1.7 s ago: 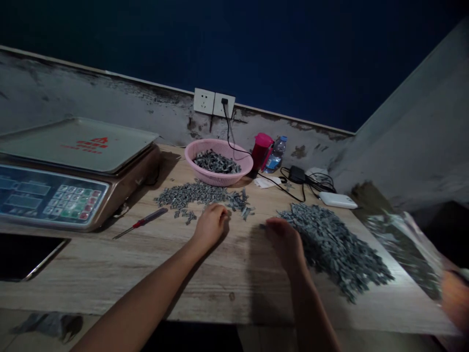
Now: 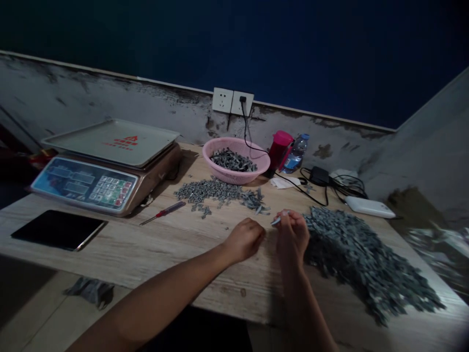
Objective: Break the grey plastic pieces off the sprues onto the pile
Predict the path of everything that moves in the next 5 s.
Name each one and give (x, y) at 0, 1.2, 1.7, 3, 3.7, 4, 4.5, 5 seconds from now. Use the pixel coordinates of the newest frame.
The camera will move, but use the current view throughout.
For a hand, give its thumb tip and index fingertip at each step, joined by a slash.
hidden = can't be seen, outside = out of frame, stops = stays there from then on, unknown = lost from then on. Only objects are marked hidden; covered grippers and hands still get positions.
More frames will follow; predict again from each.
grey plastic piece: (277, 221) (268, 220) (255, 220) (258, 223) (253, 226) (252, 226) (255, 218) (258, 224)
left hand: (263, 238)/(264, 240) (237, 208)/(236, 207) (256, 218)/(253, 215) (259, 219)/(260, 217) (257, 223)/(258, 225) (257, 227)/(260, 222) (254, 221)/(255, 217) (258, 227)/(260, 223)
right hand: (284, 211)/(285, 213) (270, 214)/(268, 213) (256, 219)/(255, 218) (261, 222)/(264, 220) (255, 225)/(255, 221) (260, 225)/(259, 225) (266, 220)/(263, 216) (265, 224)/(263, 226)

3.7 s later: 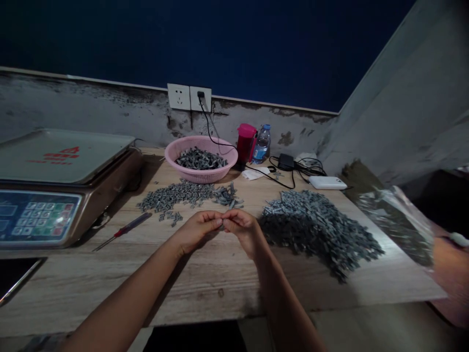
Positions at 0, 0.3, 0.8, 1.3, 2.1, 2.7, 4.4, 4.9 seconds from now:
grey plastic piece: (222, 223) (221, 222) (223, 214) (226, 219) (221, 221) (221, 218) stops
right hand: (223, 221)/(224, 217) (227, 220)/(228, 220) (232, 215)/(230, 211) (231, 218)/(231, 221) (223, 223)/(230, 221) (227, 216)/(227, 215) (227, 220)/(227, 213) (229, 223)/(227, 214)

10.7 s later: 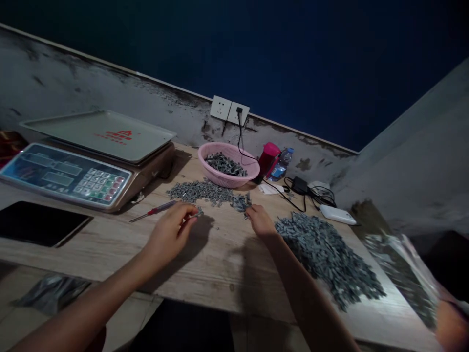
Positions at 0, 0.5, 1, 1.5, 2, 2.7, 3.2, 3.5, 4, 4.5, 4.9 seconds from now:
grey plastic piece: (245, 213) (251, 212) (248, 218) (248, 218) (248, 222) (248, 222) (248, 223) (248, 224) (249, 226) (247, 225) (248, 218)
left hand: (193, 218)/(196, 213) (195, 217)/(197, 218) (240, 211)/(236, 210) (250, 220)/(246, 215) (248, 219)/(247, 215) (248, 222)/(245, 217) (248, 216)/(244, 215) (249, 219)/(243, 216) (249, 225)/(245, 213) (247, 229)/(246, 218) (246, 220)/(244, 216)
right hand: (248, 214)/(244, 218) (252, 211)/(253, 211) (247, 218)/(247, 217) (250, 217)/(248, 218) (252, 222)/(248, 226) (251, 222)/(250, 227) (249, 221)/(247, 225) (249, 222)/(247, 227) (249, 223)/(250, 229) (251, 224)/(251, 224) (257, 222)/(254, 216)

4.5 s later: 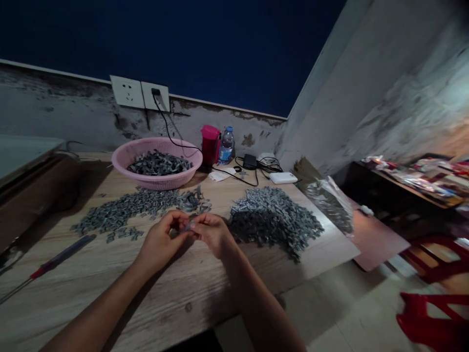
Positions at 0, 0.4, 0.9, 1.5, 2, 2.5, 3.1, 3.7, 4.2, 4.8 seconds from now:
grey plastic piece: (188, 227) (187, 219) (186, 226) (181, 229) (181, 229) (183, 222) (190, 218) (187, 217) (189, 221) (187, 222)
left hand: (191, 231)/(187, 219) (186, 222)/(185, 217) (191, 229)/(190, 223) (189, 228)/(190, 225) (184, 227)/(189, 225) (188, 226)/(184, 219) (187, 221)/(184, 221) (184, 224)/(182, 215) (185, 227)/(187, 219) (188, 224)/(183, 218)
right hand: (190, 225)/(194, 224) (194, 221)/(192, 214) (192, 225)/(195, 226) (190, 226)/(195, 222) (185, 228)/(192, 225) (189, 222)/(190, 219) (193, 221)/(195, 220) (193, 223)/(189, 220) stops

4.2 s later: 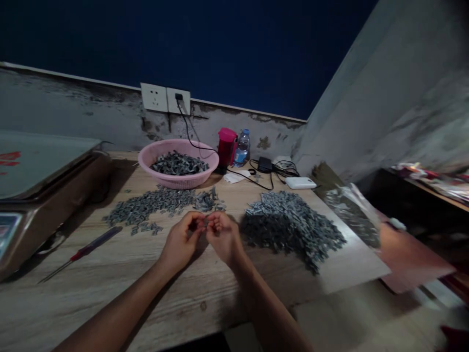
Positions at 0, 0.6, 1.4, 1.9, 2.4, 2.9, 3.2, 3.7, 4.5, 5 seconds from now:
grey plastic piece: (206, 221) (204, 222) (206, 228) (205, 224) (205, 225) (204, 226) (206, 226) (209, 231) hidden hidden
left hand: (203, 227)/(205, 220) (206, 225)/(200, 218) (207, 232)/(207, 227) (201, 227)/(204, 225) (202, 228)/(205, 227) (204, 224)/(206, 221) (204, 225)/(209, 223) (207, 232)/(209, 230) (152, 225)/(164, 224) (177, 204)/(180, 204)
right hand: (210, 228)/(207, 219) (204, 230)/(207, 218) (206, 228)/(208, 219) (211, 222)/(213, 215) (206, 224)/(209, 222) (204, 226)/(208, 223) (204, 226)/(208, 226) (214, 230)/(216, 232) (216, 212)/(212, 214) (214, 207)/(217, 208)

